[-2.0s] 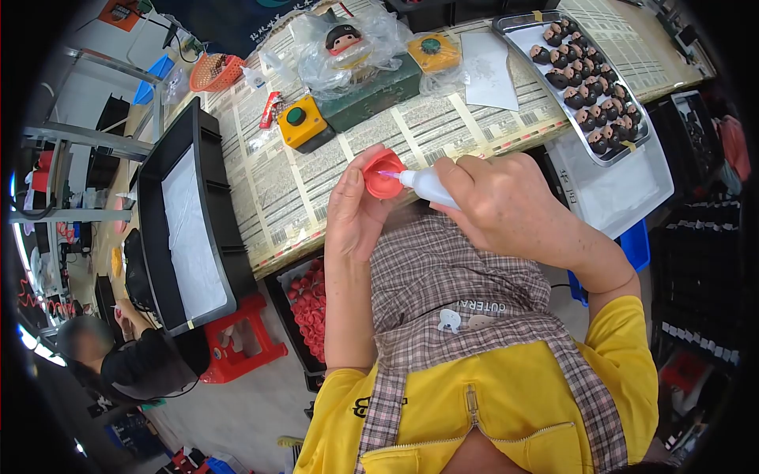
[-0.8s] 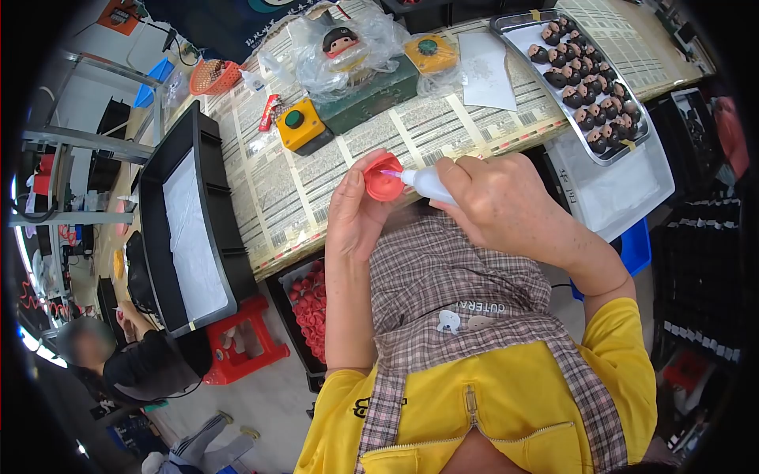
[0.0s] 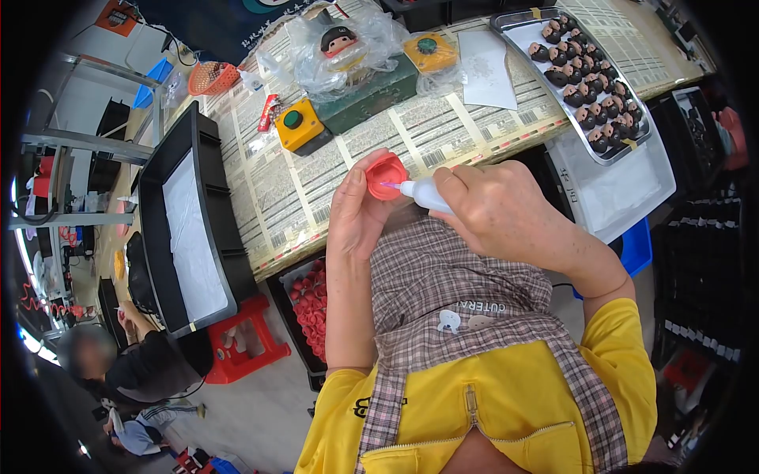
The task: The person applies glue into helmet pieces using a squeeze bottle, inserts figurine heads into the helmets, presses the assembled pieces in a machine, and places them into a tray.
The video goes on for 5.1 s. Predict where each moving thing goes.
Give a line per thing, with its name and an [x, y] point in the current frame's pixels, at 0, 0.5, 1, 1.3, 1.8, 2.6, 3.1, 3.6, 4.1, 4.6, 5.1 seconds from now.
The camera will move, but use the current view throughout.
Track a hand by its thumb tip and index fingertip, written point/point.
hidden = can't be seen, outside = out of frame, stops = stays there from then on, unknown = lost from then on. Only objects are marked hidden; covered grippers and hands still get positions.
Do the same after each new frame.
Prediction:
red helmet piece: [387, 177] [385, 177] [382, 176] [374, 174] [377, 173] [370, 171] [367, 170] [364, 170] [362, 169] [365, 170] [370, 173]
left hand: [353, 168]/[383, 153] [355, 168]/[381, 152] [350, 169]/[375, 149] [343, 167]/[364, 146] [350, 165]/[368, 145] [339, 166]/[358, 144] [338, 168]/[357, 145] [337, 170]/[353, 145] [337, 171]/[350, 145] [341, 173]/[351, 146] [345, 176]/[354, 147]
right hand: [445, 212]/[457, 192] [448, 203]/[465, 188] [444, 208]/[461, 192] [447, 209]/[466, 194] [447, 202]/[452, 172] [441, 201]/[454, 181] [444, 202]/[462, 191] [439, 206]/[454, 189] [438, 215]/[449, 190] [431, 225]/[439, 188] [433, 225]/[441, 192]

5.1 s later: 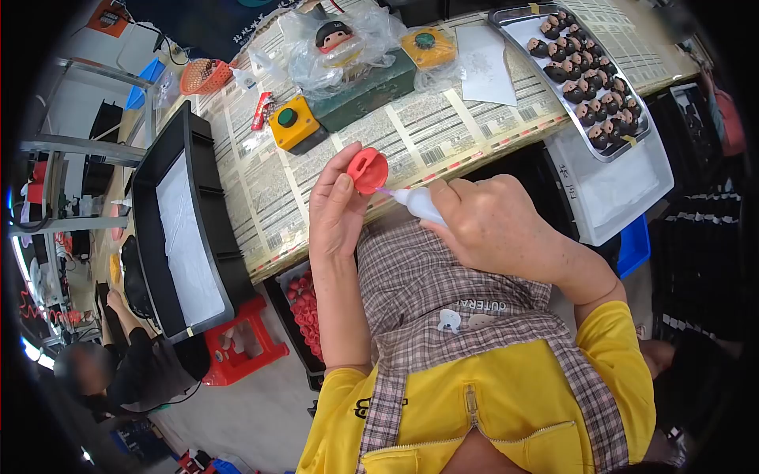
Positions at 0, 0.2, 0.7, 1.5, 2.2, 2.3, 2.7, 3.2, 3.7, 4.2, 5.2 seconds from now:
white glue squeeze bottle: [425, 205] [427, 204] [500, 88] stops
red helmet piece: [368, 172] [368, 171] [376, 162] [400, 165] [414, 170] [411, 166] [415, 166] [416, 177] [431, 255] [368, 194] [291, 86]
black-haired figurine head: [555, 72] [555, 72] [555, 72] [560, 70] [435, 168] [429, 168] [432, 169] [432, 173] [425, 246] [359, 178] [294, 76]
assembled figurine head with red helmet: [334, 36] [334, 36] [334, 36] [334, 36] [334, 36] [334, 36] [334, 36] [334, 36] [334, 36] [334, 36] outside
left hand: [342, 175]/[351, 145] [343, 175]/[352, 145] [349, 162]/[362, 136] [374, 164]/[383, 136] [402, 175]/[409, 146] [403, 175]/[408, 145] [409, 177]/[411, 146] [427, 191]/[413, 160] [405, 247]/[413, 220] [357, 200]/[350, 152] [293, 82]/[276, 67]
right hand: [434, 226]/[443, 191] [440, 221]/[459, 206] [493, 103]/[519, 84] [556, 73]/[566, 66] [450, 191]/[446, 150] [445, 193]/[439, 154] [442, 195]/[438, 156] [435, 203]/[435, 156] [422, 261]/[420, 234] [385, 108]/[369, 61] [328, 54]/[329, 35]

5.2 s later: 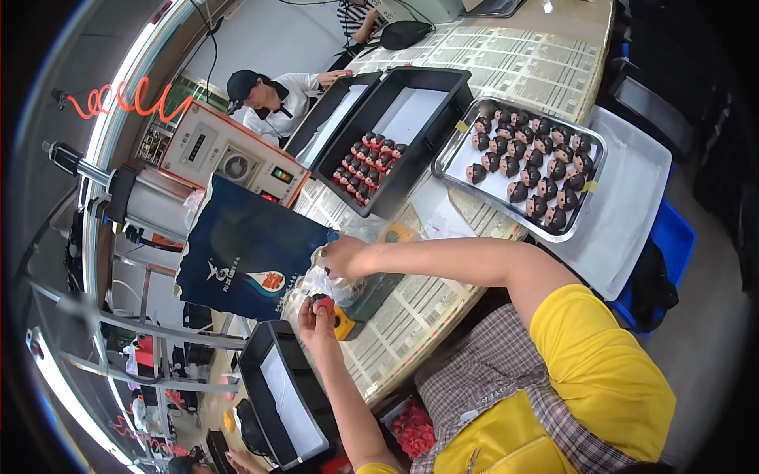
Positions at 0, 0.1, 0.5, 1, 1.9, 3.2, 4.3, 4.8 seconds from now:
red helmet piece: [323, 308] [320, 303] [326, 272] [332, 288] [341, 270] stops
black-haired figurine head: [321, 301] [318, 296] [323, 265] hidden hidden [333, 262] stops
assembled figurine head with red helmet: [339, 234] [340, 231] [343, 217] [383, 115] [389, 154] [395, 152] [393, 158] [393, 158]
left hand: [321, 308]/[309, 297] [318, 304]/[307, 294] [326, 274]/[316, 265] [337, 277]/[335, 272] [338, 274]/[333, 271] [381, 205]/[371, 192] [375, 208]/[370, 209] [357, 276]/[353, 265]
right hand: [334, 281]/[330, 264] [335, 284]/[328, 266] [346, 226]/[336, 204] [378, 113]/[387, 112] [378, 172]/[399, 169] [404, 164]/[399, 147] [428, 153]/[419, 140] [400, 222]/[379, 211]

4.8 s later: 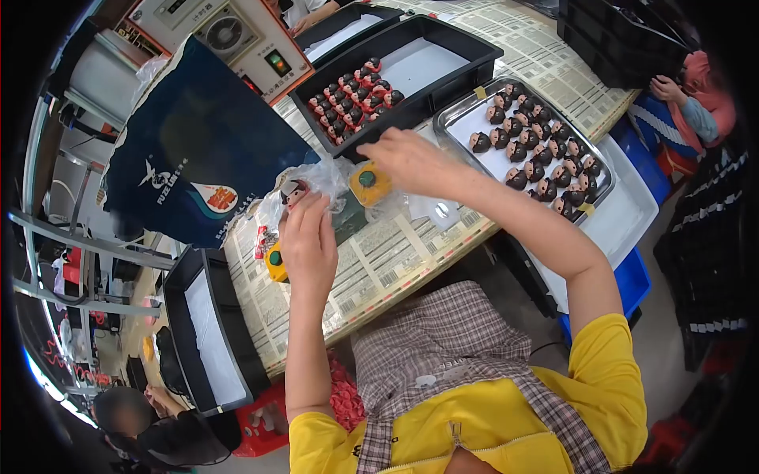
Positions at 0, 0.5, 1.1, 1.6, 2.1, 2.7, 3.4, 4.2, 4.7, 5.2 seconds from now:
white glue squeeze bottle: [441, 211] [441, 211] [441, 211] [441, 211] [434, 217] [413, 287] [396, 300] [380, 306] [377, 309] [384, 308]
red helmet piece: hidden hidden hidden hidden hidden [347, 301] [340, 307] [340, 308] [338, 310] [333, 309]
left hand: [326, 215]/[326, 200] [217, 351]/[213, 343] [234, 334]/[231, 321] unknown
right hand: [390, 165]/[370, 146] [375, 202]/[353, 187] [449, 231]/[450, 205] unknown

